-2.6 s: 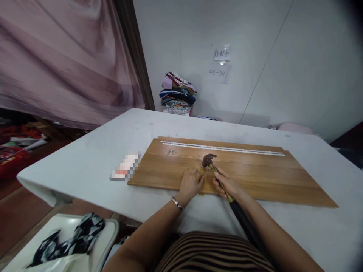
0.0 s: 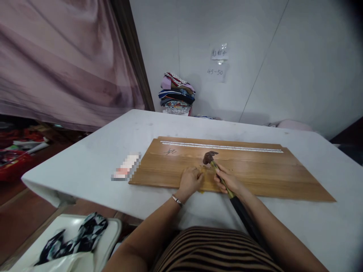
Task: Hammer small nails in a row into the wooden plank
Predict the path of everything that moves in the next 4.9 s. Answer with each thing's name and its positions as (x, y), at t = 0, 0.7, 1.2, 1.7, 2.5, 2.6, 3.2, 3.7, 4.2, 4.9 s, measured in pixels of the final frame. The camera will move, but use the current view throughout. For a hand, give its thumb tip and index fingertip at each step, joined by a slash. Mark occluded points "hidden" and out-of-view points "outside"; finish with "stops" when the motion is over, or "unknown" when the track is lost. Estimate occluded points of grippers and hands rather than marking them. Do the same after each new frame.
claw hammer with yellow and black handle: (233, 198) (257, 186) (257, 184) (257, 184) (257, 185) (257, 185) (258, 185) (256, 183) (256, 184) (259, 187)
left hand: (202, 174)/(199, 180) (203, 166)/(204, 168) (204, 167)/(204, 170) (162, 152)/(165, 151) (164, 153)/(165, 154) (163, 154)/(165, 154) (161, 157)/(163, 159) (160, 157)/(161, 158) (162, 164)/(163, 164) (183, 166)/(184, 167)
right hand: (214, 169)/(211, 163) (250, 163)/(245, 162) (249, 163)/(243, 166) (250, 164)/(242, 165) (250, 168)/(244, 161) stops

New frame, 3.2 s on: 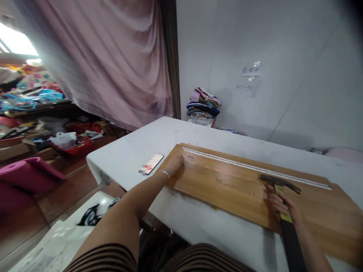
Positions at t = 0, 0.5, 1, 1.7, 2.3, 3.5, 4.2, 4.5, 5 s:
left hand: (180, 161)/(182, 163) (179, 161)/(180, 163) (180, 168)/(181, 169) (199, 174)/(200, 176) (201, 174)/(202, 176) (205, 175)/(207, 178) (219, 178)/(224, 174) (220, 177)/(225, 173) (222, 176)/(228, 174)

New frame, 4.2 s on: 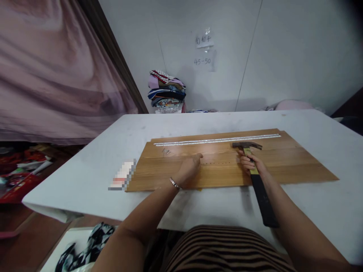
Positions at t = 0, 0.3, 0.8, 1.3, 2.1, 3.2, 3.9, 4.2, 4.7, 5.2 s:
claw hammer with yellow and black handle: (256, 178) (255, 178) (255, 177) (255, 177) (255, 177) (255, 177) (238, 197) stops
left hand: (197, 162)/(201, 157) (198, 161)/(203, 156) (200, 159)/(205, 155) (201, 162)/(205, 155) (203, 164)/(204, 155) (203, 165)/(204, 165) stops
right hand: (246, 155)/(242, 151) (246, 155)/(242, 151) (245, 155)/(241, 151) (245, 155)/(241, 151) (245, 155)/(241, 151) (244, 154)/(240, 152) (214, 172)/(213, 161) (211, 173)/(210, 162) stops

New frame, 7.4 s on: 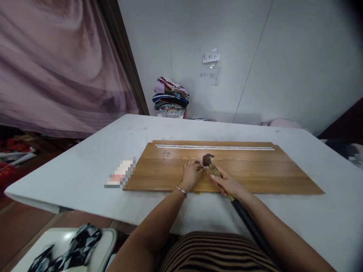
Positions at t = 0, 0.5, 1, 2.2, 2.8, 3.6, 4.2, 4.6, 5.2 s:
left hand: (203, 169)/(204, 169) (203, 169)/(204, 169) (204, 169)/(205, 169) (204, 169)/(205, 169) (204, 169)/(205, 169) (204, 169)/(204, 167) (201, 169)/(204, 169) (201, 169)/(204, 168) (196, 168)/(200, 162)

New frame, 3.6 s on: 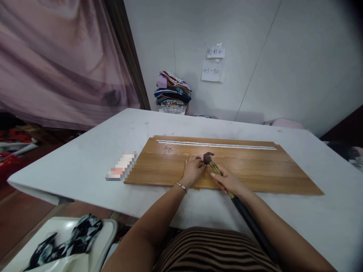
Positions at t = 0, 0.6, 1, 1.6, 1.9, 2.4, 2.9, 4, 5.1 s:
left hand: (204, 165)/(205, 164) (201, 166)/(205, 165) (202, 166)/(205, 165) (196, 164)/(201, 159) stops

